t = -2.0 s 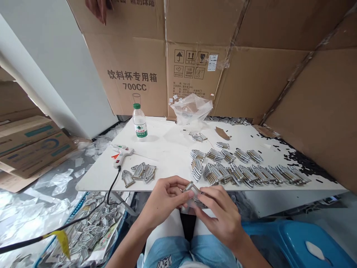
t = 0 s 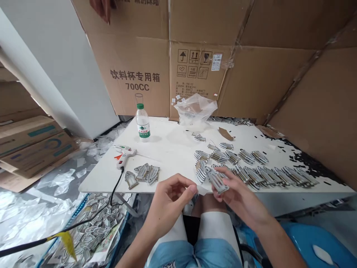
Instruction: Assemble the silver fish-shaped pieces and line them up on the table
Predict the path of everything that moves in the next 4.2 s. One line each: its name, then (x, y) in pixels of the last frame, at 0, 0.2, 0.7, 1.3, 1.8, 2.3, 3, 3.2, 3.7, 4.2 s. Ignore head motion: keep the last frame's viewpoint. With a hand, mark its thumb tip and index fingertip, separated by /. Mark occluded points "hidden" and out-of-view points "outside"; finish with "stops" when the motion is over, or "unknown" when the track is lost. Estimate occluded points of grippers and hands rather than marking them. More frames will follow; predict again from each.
silver fish-shaped piece: (216, 179) (210, 194) (209, 193) (196, 193) (206, 142) (204, 142) (201, 148) stops
silver fish-shaped piece: (200, 138) (200, 138) (200, 138) (200, 138) (200, 138) (200, 138) (203, 135) (216, 130) (223, 185) (209, 186)
left hand: (198, 185)/(196, 192) (208, 191)/(205, 196) (208, 189)/(206, 194) (207, 196)/(195, 192) (191, 178)/(185, 176) (186, 192)/(186, 177) (192, 194)/(190, 192) (190, 192)/(188, 196) (175, 175)/(179, 177) (193, 183)/(196, 183)
right hand: (222, 178)/(213, 171) (216, 189)/(205, 181) (216, 191)/(204, 184) (209, 201)/(207, 197) (210, 148)/(213, 147) (202, 143)/(203, 144) (208, 136)/(208, 134) (221, 132)/(222, 130) (231, 196)/(233, 194) (219, 197)/(219, 194)

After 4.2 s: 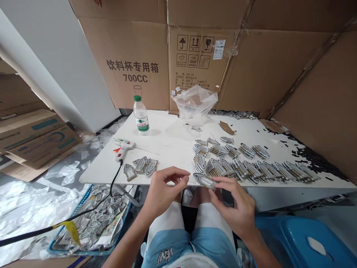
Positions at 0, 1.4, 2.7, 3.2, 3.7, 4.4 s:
silver fish-shaped piece: (204, 180) (192, 188) (198, 130) (200, 136) stops
silver fish-shaped piece: (197, 129) (197, 129) (197, 129) (226, 134) (208, 189) (203, 185)
left hand: (189, 177)/(191, 177) (200, 190)/(196, 184) (184, 182)/(181, 187) (174, 168)/(176, 172) (197, 181)/(193, 190) (197, 187)/(197, 200)
right hand: (214, 190)/(214, 188) (204, 201)/(196, 196) (194, 128)/(196, 127) (235, 133)/(233, 136) (217, 186)/(214, 191) (211, 188)/(211, 191)

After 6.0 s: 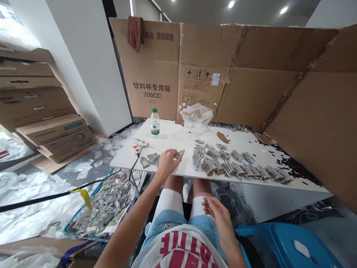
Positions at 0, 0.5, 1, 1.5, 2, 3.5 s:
silver fish-shaped piece: (180, 154) (189, 144) stops
left hand: (180, 157)/(180, 157) (192, 146)/(190, 143) (191, 162)/(188, 156) (187, 153)/(186, 148) (184, 148)/(180, 142) (178, 152)/(183, 145)
right hand: (208, 197)/(203, 200) (224, 201)/(222, 202) (246, 205)/(245, 205) (257, 217)/(260, 215) (251, 218)/(252, 217) unknown

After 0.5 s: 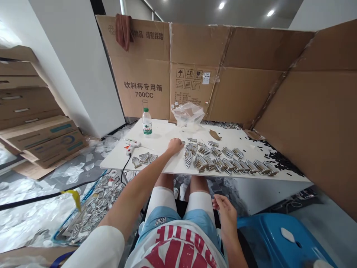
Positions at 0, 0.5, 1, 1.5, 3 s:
left hand: (184, 145)/(183, 142) (183, 161)/(180, 155) (180, 152)/(179, 147) (177, 148)/(173, 142) (170, 152)/(176, 145)
right hand: (215, 196)/(214, 198) (236, 199)/(236, 199) (247, 210)/(250, 208) (242, 211)/(243, 211) unknown

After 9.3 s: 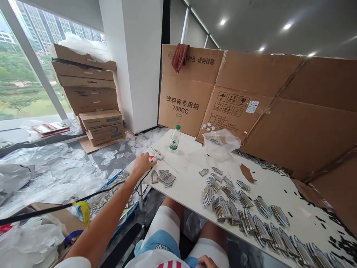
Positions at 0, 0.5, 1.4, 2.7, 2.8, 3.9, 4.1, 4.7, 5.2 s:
white hot glue gun: (156, 156) (150, 153) (224, 257) (212, 244) (212, 243) (211, 256) (213, 256) (213, 259) (213, 263)
silver fish-shaped piece: (155, 176) (155, 176) (155, 176) (155, 174) (156, 174) (195, 219) (198, 215) (198, 223) (200, 228)
left hand: (155, 162)/(150, 160) (149, 161)/(146, 163) outside (155, 177)/(153, 173) (155, 177)/(153, 172) (196, 226)/(195, 216) (199, 226)/(197, 212) (200, 233)/(197, 220) (202, 239)/(196, 226)

